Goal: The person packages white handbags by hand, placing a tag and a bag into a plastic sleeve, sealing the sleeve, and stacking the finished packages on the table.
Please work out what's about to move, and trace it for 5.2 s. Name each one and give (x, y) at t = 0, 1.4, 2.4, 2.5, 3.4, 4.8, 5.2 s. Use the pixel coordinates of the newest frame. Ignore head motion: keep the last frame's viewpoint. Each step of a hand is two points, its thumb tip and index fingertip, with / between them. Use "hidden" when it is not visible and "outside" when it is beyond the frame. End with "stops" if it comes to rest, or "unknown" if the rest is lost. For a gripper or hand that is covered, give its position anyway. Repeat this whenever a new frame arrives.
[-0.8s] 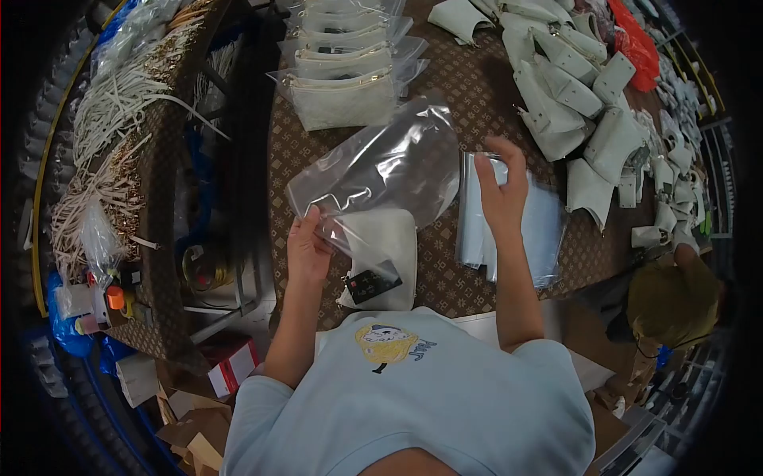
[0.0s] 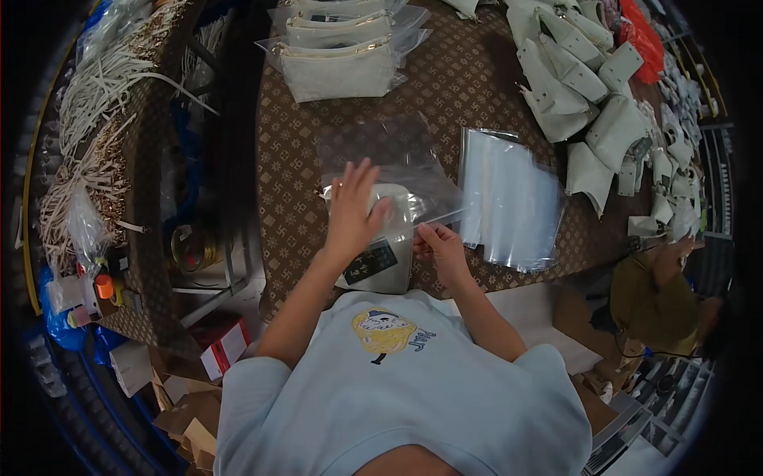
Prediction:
clear plastic sleeve: (384, 170) (381, 167) (385, 169) (384, 167) (368, 145) (373, 235) (377, 245)
white handbag: (381, 238) (381, 238) (381, 238) (381, 238) (381, 238) (366, 227) (368, 236)
left hand: (385, 200)/(373, 169) (393, 219)/(397, 214) (331, 212)/(326, 209) (317, 200)/(310, 201) (322, 199)/(321, 192) (280, 249)/(289, 222) (293, 236)/(302, 214)
right hand: (422, 225)/(417, 232) (406, 213)/(401, 216) (448, 198)/(453, 197) (452, 185)/(460, 188) (416, 193)/(416, 194) (465, 220)/(478, 247) (429, 274)/(444, 263)

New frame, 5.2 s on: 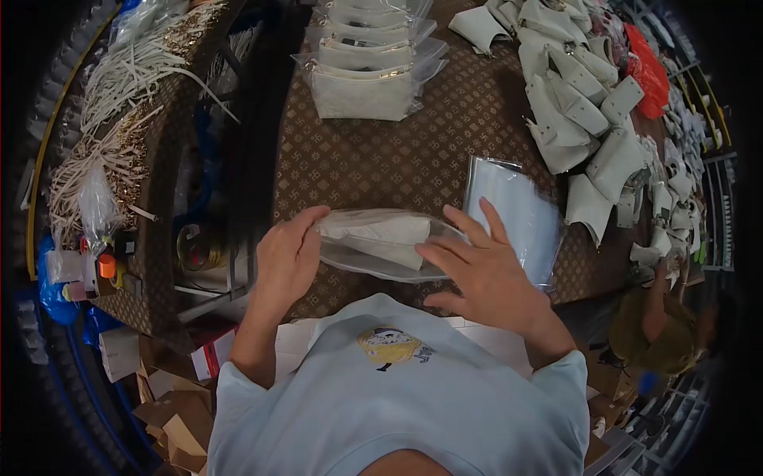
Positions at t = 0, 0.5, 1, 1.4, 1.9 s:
clear plastic sleeve: (387, 244) (402, 230) (394, 212) stops
white handbag: (379, 238) (387, 230) (381, 220) stops
left hand: (312, 229)/(322, 212) (343, 256)/(352, 242) (316, 233)/(316, 231) (320, 236)/(317, 233) (327, 230)/(321, 217)
right hand: (433, 273)/(447, 264) (466, 254)/(469, 253) (490, 226)/(492, 199) (469, 219)/(469, 212) (473, 213)/(478, 211)

